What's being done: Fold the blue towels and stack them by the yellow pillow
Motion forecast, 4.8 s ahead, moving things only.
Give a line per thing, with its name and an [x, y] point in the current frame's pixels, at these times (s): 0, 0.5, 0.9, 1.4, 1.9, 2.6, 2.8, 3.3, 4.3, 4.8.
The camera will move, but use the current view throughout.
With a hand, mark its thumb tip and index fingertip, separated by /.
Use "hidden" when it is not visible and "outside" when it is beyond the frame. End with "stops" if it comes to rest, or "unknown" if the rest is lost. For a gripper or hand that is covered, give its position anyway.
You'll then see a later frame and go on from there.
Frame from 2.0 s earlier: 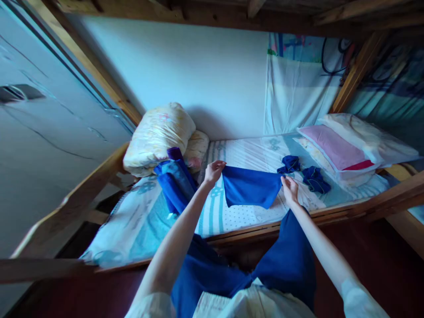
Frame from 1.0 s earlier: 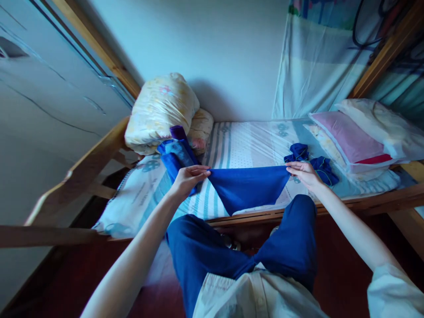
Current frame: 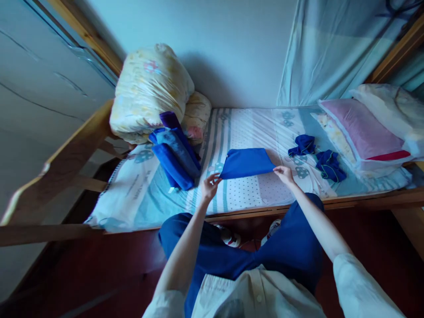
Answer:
small blue towel: [247, 163] [249, 178] [248, 183] [248, 183] [248, 183] [247, 183] [247, 183] [247, 186] [247, 180] [247, 180]
left hand: [222, 178]/[220, 174] [228, 202]/[226, 198] [231, 204]/[227, 202] [230, 181]/[230, 182] [229, 164]/[229, 167] [226, 161]/[226, 161] [226, 160]/[225, 160] [228, 162]/[227, 161] [237, 179]/[234, 171] [238, 194]/[234, 185]
right hand: [274, 171]/[272, 170] [272, 199]/[268, 197] [271, 200]/[269, 197] unknown

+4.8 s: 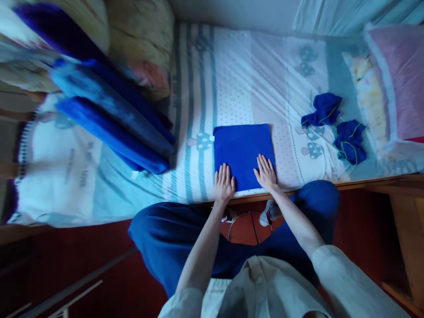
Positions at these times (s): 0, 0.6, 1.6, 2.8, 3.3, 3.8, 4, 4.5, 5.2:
left hand: [233, 177]/[228, 164] [222, 190]/[220, 179] [220, 196]/[222, 189] [217, 181]/[217, 182] [218, 181]/[219, 183] [218, 180]/[218, 183] [218, 180]/[218, 183] [217, 182]/[212, 176] [223, 190]/[227, 177]
right hand: [254, 169]/[256, 155] [279, 181]/[274, 172] [275, 189]/[273, 183] [274, 174]/[274, 173] [274, 175]/[273, 176] [273, 173]/[273, 174] [273, 173]/[273, 174] [277, 173]/[278, 168] [274, 183]/[267, 174]

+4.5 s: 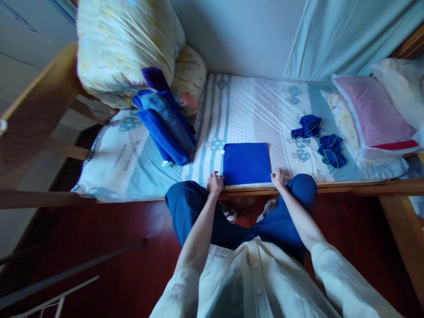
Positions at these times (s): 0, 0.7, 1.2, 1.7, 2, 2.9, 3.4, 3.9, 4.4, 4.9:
left hand: [222, 176]/[219, 172] [226, 184]/[230, 175] [227, 182]/[231, 175] [226, 190]/[231, 185] [222, 189]/[227, 182] [222, 180]/[221, 180] [222, 180]/[222, 181] [222, 180]/[220, 178] [230, 186]/[231, 174] [227, 184]/[231, 177]
right hand: [271, 173]/[272, 169] [268, 181]/[263, 173] [268, 179]/[262, 173] [270, 185]/[266, 185] [270, 183]/[266, 180] [267, 173]/[271, 178] [267, 173]/[271, 178] [269, 174]/[269, 172] [266, 182]/[262, 174] [268, 179]/[262, 175]

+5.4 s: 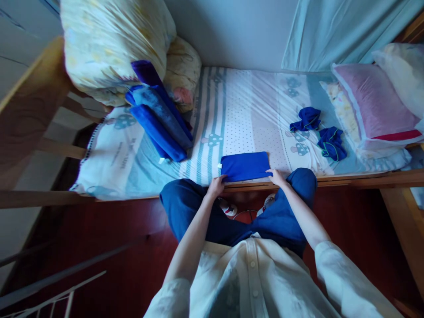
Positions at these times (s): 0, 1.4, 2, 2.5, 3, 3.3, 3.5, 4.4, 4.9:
left hand: [221, 183]/[228, 175] [220, 174]/[219, 173] [229, 180]/[232, 168] [226, 183]/[232, 173] [222, 185]/[230, 175] [222, 180]/[225, 172] [222, 173]/[220, 169] stops
right hand: [269, 175]/[263, 171] [266, 165]/[267, 168] [264, 174]/[259, 165] [266, 177]/[260, 172] [269, 179]/[262, 172] [266, 173]/[263, 168] [265, 167]/[266, 164] stops

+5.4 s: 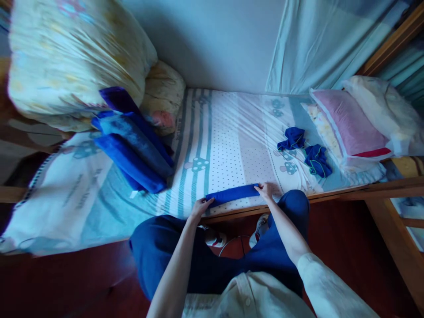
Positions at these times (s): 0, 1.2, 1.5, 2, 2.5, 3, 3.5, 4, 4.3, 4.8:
small blue towel: [233, 194] [182, 194] [133, 190] [103, 178] [113, 176] [114, 173] [133, 168] stops
right hand: [254, 186]/[258, 189] [167, 191]/[174, 183] [119, 185]/[137, 178] [80, 183]/[99, 174] [95, 183]/[110, 174] [107, 188]/[126, 160] [185, 191]/[200, 166] [286, 173]/[289, 167] [287, 160]/[289, 155] [292, 153]/[293, 149]

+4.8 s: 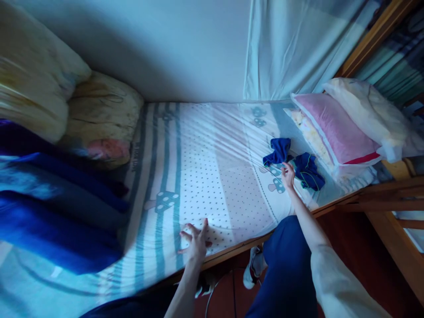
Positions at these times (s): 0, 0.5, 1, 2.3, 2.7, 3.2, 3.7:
blue towel with green trim: [278, 152] [274, 238] outside outside hidden outside [226, 224]
left hand: [207, 241]/[203, 221] [220, 253]/[223, 233] outside unknown
right hand: [281, 169]/[280, 164] [274, 289]/[271, 276] outside [295, 298]/[290, 283] [272, 286]/[268, 282] [341, 218]/[329, 213] [321, 190]/[321, 188]

